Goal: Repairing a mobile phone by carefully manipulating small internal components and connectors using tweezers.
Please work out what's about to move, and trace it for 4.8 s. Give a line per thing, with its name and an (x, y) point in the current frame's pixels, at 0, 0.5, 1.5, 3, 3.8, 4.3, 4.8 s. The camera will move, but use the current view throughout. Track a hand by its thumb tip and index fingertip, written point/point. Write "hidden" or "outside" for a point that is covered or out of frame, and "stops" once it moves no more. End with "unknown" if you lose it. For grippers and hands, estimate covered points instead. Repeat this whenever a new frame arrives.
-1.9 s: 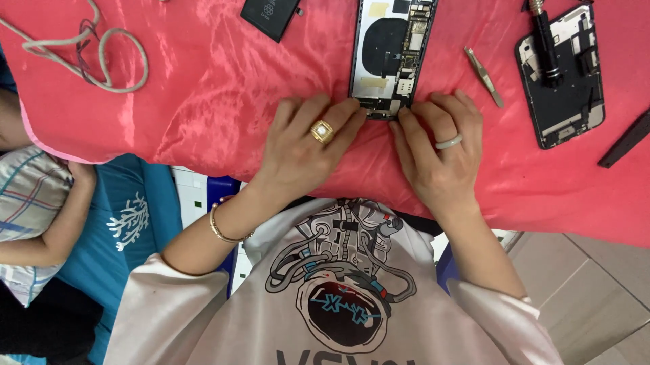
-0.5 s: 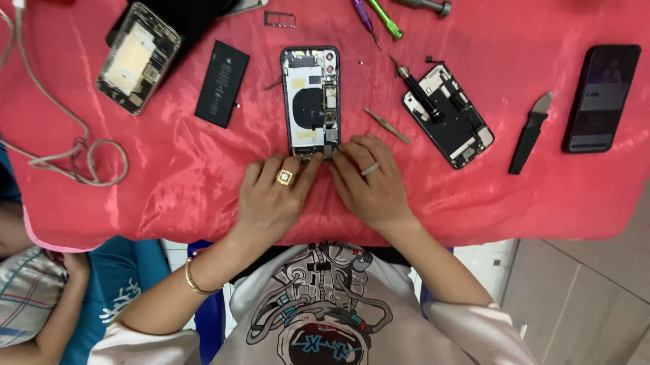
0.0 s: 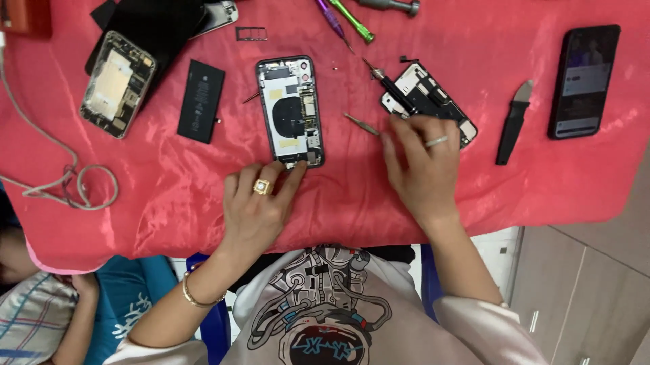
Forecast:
metal tweezers: (365, 126) (365, 126) (370, 152) (440, 140) stops
black precision screwdriver: (391, 89) (391, 98) (372, 117) stops
left hand: (286, 175)/(303, 162) (280, 184)/(288, 166) (328, 172)/(338, 165) (372, 172)/(381, 171) stops
right hand: (388, 131)/(393, 118) (408, 111)/(416, 106) (387, 147)/(391, 145) (439, 124)/(446, 122) (439, 123)/(444, 125) (437, 122)/(444, 120) (436, 119)/(441, 121)

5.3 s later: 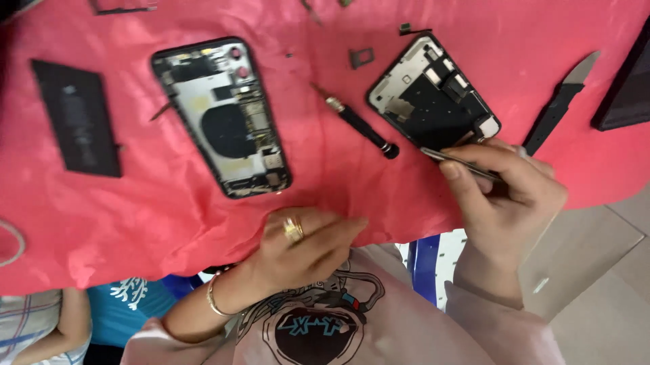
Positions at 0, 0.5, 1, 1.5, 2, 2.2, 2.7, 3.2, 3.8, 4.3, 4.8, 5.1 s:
metal tweezers: (460, 164) (366, 237) (352, 301) (326, 343) (332, 322) (318, 340) (306, 337) (336, 249) (322, 199) (315, 191) (307, 194) (306, 194)
left hand: (343, 226)/(360, 220) (312, 264)/(309, 249) (275, 327)/(274, 321) outside/(283, 353) outside/(284, 346) (278, 356)/(284, 340) (278, 343)/(275, 333) (253, 233)/(243, 232) (242, 209)/(259, 191) stops
right hand: (443, 158)/(453, 152) (350, 245)/(355, 224) (333, 314)/(339, 282) (323, 341)/(332, 334) (332, 317)/(334, 308) (315, 340)/(323, 332) (305, 333)/(309, 335) (324, 248)/(329, 242) (306, 194)/(313, 193) (300, 186)/(305, 185) (296, 187)/(299, 188) (302, 190)/(304, 186)

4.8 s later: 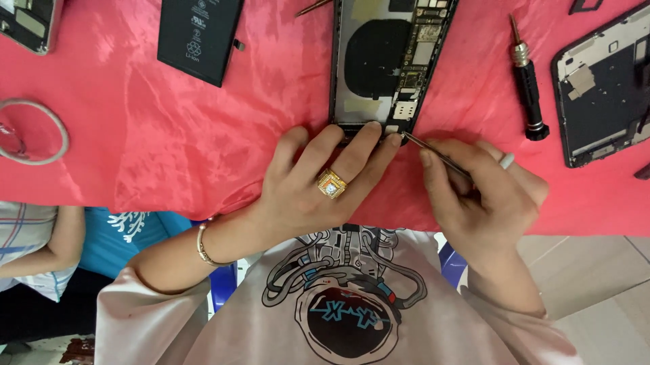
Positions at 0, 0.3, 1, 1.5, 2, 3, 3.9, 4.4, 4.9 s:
metal tweezers: (441, 157) (430, 157) (430, 158) (424, 152) (440, 154) (451, 152) (450, 164) stops

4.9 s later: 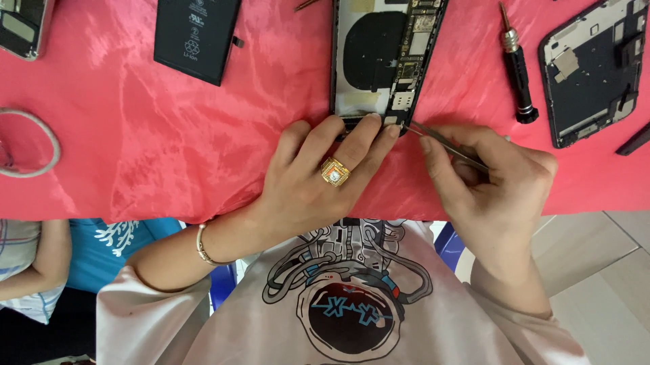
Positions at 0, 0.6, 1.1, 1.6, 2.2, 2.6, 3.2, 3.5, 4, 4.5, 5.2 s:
metal tweezers: (448, 147) (450, 148) (441, 150) (430, 147) (433, 151) (416, 138) (415, 135) (417, 135) (417, 136) (412, 136) (420, 143)
right hand: (427, 138)/(435, 134) (430, 138)/(435, 134) (430, 145)/(439, 147) (425, 142)/(433, 134) (425, 140)/(434, 133) (420, 136)/(427, 136) (424, 136)/(425, 130) (425, 140)/(432, 135) (424, 142)/(433, 137) (418, 141)/(422, 137) (418, 144)/(432, 136)

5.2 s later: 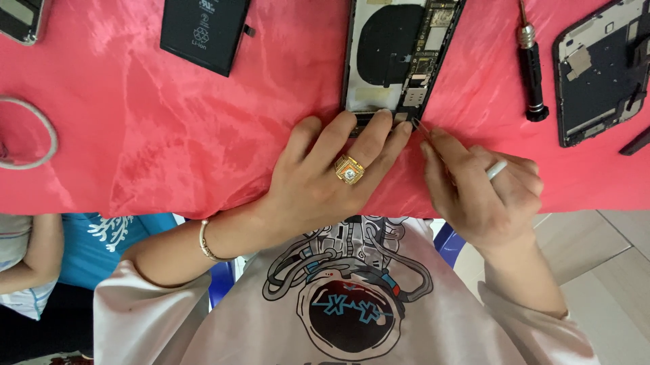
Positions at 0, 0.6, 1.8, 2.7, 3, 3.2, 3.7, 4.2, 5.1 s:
metal tweezers: (430, 140) (448, 150) (449, 141) (457, 131) (459, 127) (459, 127) (465, 131) (453, 137) (445, 147)
right hand: (427, 141)/(443, 133) (438, 142)/(454, 143) (435, 138)/(447, 131) (434, 131)/(441, 124) (435, 129)/(443, 124) (435, 129)/(443, 124) (438, 130)/(448, 127) (434, 129)/(449, 135) (427, 139)/(442, 134)

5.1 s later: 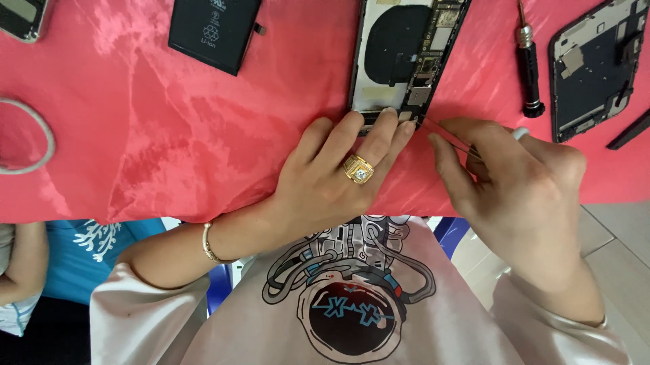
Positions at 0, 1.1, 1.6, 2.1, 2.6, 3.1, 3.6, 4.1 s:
metal tweezers: (453, 142) (482, 139) (479, 139) (477, 138) (476, 138) (475, 141) (474, 138) (443, 119)
left hand: (396, 147)/(408, 121) (395, 153)/(425, 125) (404, 133)/(421, 117) (405, 123)/(416, 126) (397, 122)/(411, 129) (403, 124)/(412, 129) (401, 123)/(417, 128) (405, 124)/(418, 124)
right hand: (435, 135)/(450, 130) (453, 134)/(463, 129) (453, 132)/(465, 133) (451, 131)/(462, 130) (448, 132)/(461, 131) (447, 132)/(462, 135) (447, 135)/(459, 132) (452, 121)/(451, 113)

